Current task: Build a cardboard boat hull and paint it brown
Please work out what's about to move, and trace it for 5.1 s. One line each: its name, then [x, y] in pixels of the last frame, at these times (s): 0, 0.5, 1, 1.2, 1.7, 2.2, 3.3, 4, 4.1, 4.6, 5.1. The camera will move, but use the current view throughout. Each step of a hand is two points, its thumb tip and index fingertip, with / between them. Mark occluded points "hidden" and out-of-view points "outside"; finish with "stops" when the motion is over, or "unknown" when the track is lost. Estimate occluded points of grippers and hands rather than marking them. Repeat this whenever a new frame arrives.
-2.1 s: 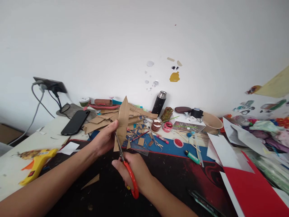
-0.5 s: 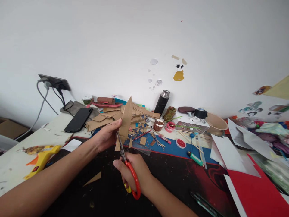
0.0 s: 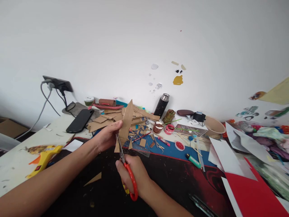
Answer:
red and yellow handled scissors: [126, 169] [132, 160] [132, 159] [133, 159] [130, 163] [120, 168] [118, 177] stops
pointed flat cardboard piece with lines: [126, 125] [117, 115] [115, 116] [116, 117] [118, 121] [120, 123] [135, 135] [131, 149] [133, 155] [132, 132] [127, 131]
left hand: [124, 123]/[132, 123] [115, 110]/[122, 111] [113, 110]/[122, 112] [115, 110]/[122, 115] [120, 113]/[124, 119] [123, 115]/[124, 124] [130, 141]/[134, 131] [133, 150]/[127, 150] [136, 154]/[127, 154] [137, 134]/[130, 137] [129, 125]/[123, 127]
right hand: [115, 163]/[122, 171] [120, 154]/[125, 162] [118, 157]/[124, 159] [118, 157]/[123, 159] [113, 169]/[124, 159] [115, 173]/[117, 162] [149, 129]/[143, 138] [146, 131]/[146, 141] [146, 131]/[145, 141] [132, 141]/[134, 149] [134, 138]/[134, 147]

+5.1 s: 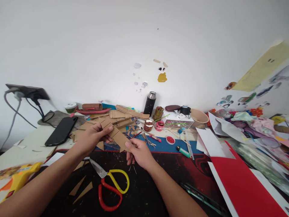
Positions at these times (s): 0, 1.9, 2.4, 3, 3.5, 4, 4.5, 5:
pointed flat cardboard piece with lines: [116, 134] [127, 124] [115, 134] [129, 124] [124, 127] stops
cardboard boat hull: [122, 122] [114, 149] [110, 134] [123, 127] [117, 127] stops
left hand: [117, 128]/[112, 131] [107, 136]/[108, 140] [111, 129]/[115, 128] [118, 122]/[118, 121] [123, 127]/[124, 124] stops
right hand: [124, 140]/[126, 149] [135, 132]/[133, 138] [125, 142]/[124, 146] [133, 133]/[131, 136] [129, 137]/[127, 140] stops

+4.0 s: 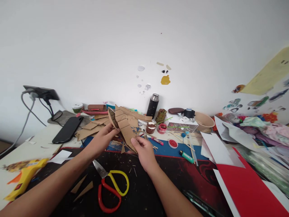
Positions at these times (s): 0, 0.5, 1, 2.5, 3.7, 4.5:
pointed flat cardboard piece with lines: [126, 128] [125, 129] [125, 129] [145, 120] [138, 123] [117, 137]
cardboard boat hull: [118, 127] [118, 128] [117, 128] [118, 155] [116, 154] [113, 145]
right hand: [130, 138]/[128, 141] [130, 138]/[127, 142] [130, 138]/[126, 142] [146, 126]/[143, 133] [141, 130]/[137, 136] [122, 143]/[124, 155]

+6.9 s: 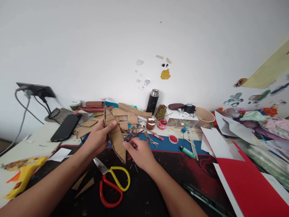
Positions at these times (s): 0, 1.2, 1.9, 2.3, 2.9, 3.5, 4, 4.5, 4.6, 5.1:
pointed flat cardboard piece with lines: [116, 136] [115, 143] [110, 138] [109, 138] [109, 136] [114, 141] stops
cardboard boat hull: [115, 137] [119, 141] [115, 136] [115, 137] [114, 135] [118, 137] stops
left hand: [120, 121]/[116, 120] [125, 130]/[120, 125] [118, 126]/[115, 124] [116, 125]/[114, 123] [116, 124]/[111, 120] [123, 128]/[115, 123] [123, 127]/[116, 124] [116, 122]/[115, 125] [115, 121]/[115, 126] [122, 125]/[117, 125]
right hand: [121, 142]/[128, 150] [118, 146]/[120, 149] [114, 157]/[113, 148] [114, 161]/[111, 150] [118, 159]/[117, 142] [121, 150]/[120, 143] [123, 147]/[120, 143] [121, 148]/[118, 143] [122, 148]/[118, 142] [121, 149]/[117, 146]

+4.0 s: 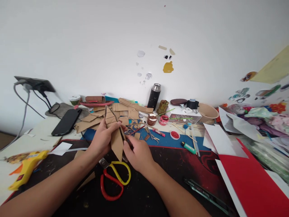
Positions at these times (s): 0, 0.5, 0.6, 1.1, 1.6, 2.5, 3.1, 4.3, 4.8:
pointed flat cardboard piece with lines: [116, 135] [115, 135] [115, 135] [116, 135] [115, 134] [109, 127] [112, 126] [113, 129] [120, 126]
cardboard boat hull: [119, 133] [118, 133] [118, 133] [118, 133] [115, 133] [109, 127] [111, 126] [112, 129] [120, 126]
left hand: [123, 122]/[116, 119] [116, 117]/[115, 121] [115, 116]/[116, 121] [122, 120]/[117, 120] [120, 118]/[115, 119] [109, 112]/[104, 113] [116, 117]/[112, 116] [115, 115]/[113, 115] [126, 124]/[123, 122]
right hand: [123, 142]/[121, 138] [122, 144]/[119, 138] [122, 143]/[119, 138] [121, 144]/[117, 141] [118, 143]/[115, 139] [113, 147]/[114, 143] [116, 144]/[117, 144] [117, 142]/[117, 145] [121, 137]/[122, 142]

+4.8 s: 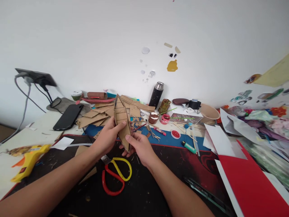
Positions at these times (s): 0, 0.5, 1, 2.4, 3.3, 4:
left hand: [129, 122]/[126, 120] [132, 127]/[128, 120] [130, 128]/[129, 119] [127, 120]/[130, 118] [130, 122]/[128, 121] [129, 120]/[125, 121]
right hand: [124, 134]/[124, 139] [124, 135]/[124, 138] [122, 137]/[124, 139] [121, 139]/[121, 141] [115, 143]/[119, 144] [114, 146]/[117, 145]

